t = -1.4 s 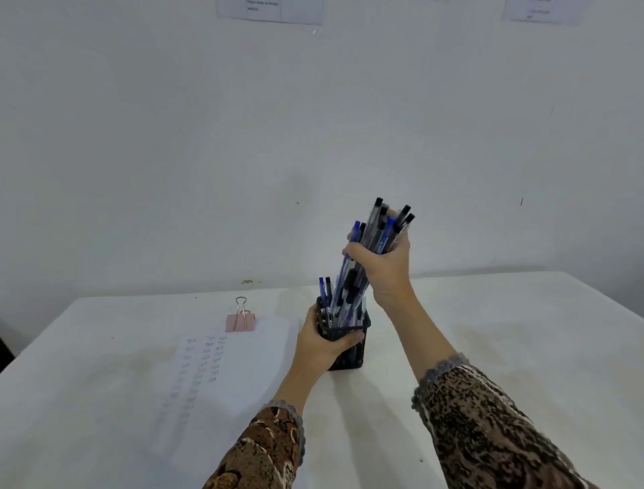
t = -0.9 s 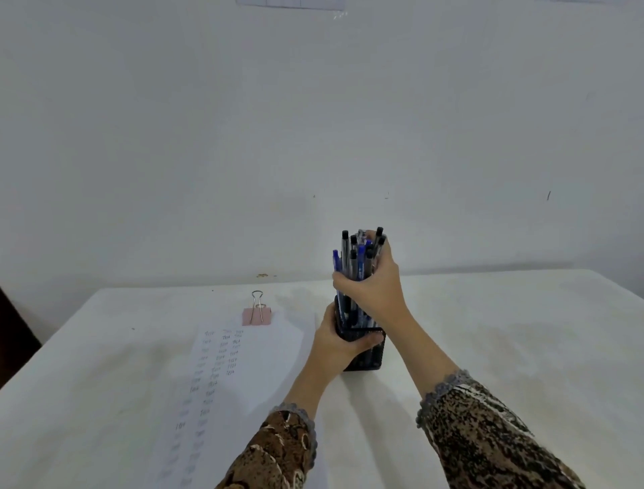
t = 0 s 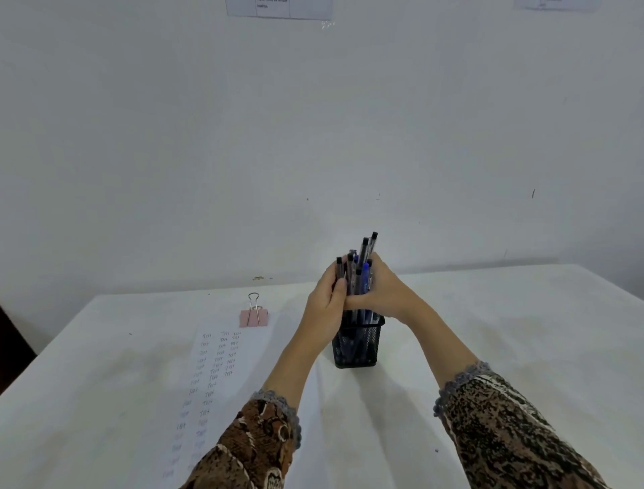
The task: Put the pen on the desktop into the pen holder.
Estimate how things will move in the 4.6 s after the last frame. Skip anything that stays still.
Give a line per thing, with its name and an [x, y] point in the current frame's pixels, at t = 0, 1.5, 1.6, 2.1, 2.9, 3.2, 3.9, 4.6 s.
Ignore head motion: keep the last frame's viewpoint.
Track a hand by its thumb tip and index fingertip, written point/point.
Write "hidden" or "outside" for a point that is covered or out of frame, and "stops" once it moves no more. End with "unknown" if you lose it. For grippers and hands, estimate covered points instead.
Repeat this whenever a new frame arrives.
bunch of blue and black pens: [356, 292] [360, 307] stops
left hand: [341, 278]/[352, 256] [344, 267]/[352, 249] [343, 269]/[351, 269] [349, 293]/[348, 280] [337, 284]/[338, 279] [334, 284]/[340, 280] [336, 277]/[343, 264] [348, 281]/[346, 273]
right hand: [331, 306]/[345, 265] [373, 257]/[358, 248] [373, 258]/[349, 249] [365, 274]/[349, 261] [364, 254]/[373, 255] [378, 278]/[364, 275] [351, 281]/[346, 282] [360, 259]/[342, 271]

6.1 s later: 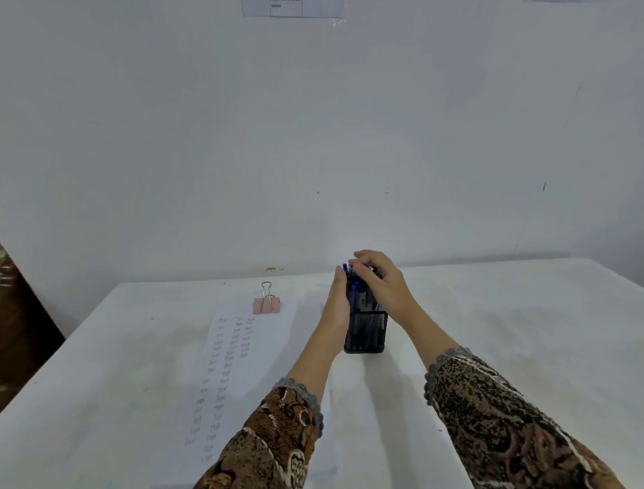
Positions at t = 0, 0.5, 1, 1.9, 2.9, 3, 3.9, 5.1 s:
left hand: [345, 269]/[373, 277] [346, 277]/[365, 278] [373, 291]/[347, 264] [366, 290]/[339, 267] [344, 274]/[345, 266] [340, 274]/[347, 264] [339, 277]/[353, 274] [336, 290]/[352, 286]
right hand: [355, 263]/[348, 264] [374, 263]/[357, 269] [367, 283]/[366, 260] [372, 257]/[359, 248] [367, 278]/[369, 254] [365, 274]/[366, 251] [354, 275]/[354, 261] [382, 289]/[351, 287]

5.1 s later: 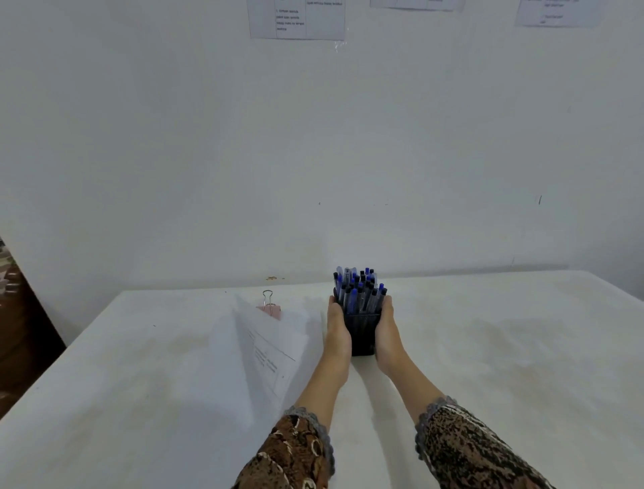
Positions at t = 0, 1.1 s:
bunch of blue and black pens: [359, 299] [345, 275]
black mesh pen holder: [362, 334] [346, 301]
left hand: [336, 299]/[352, 296] [321, 288]/[331, 280]
right hand: [381, 298]/[351, 296] [367, 275]/[342, 272]

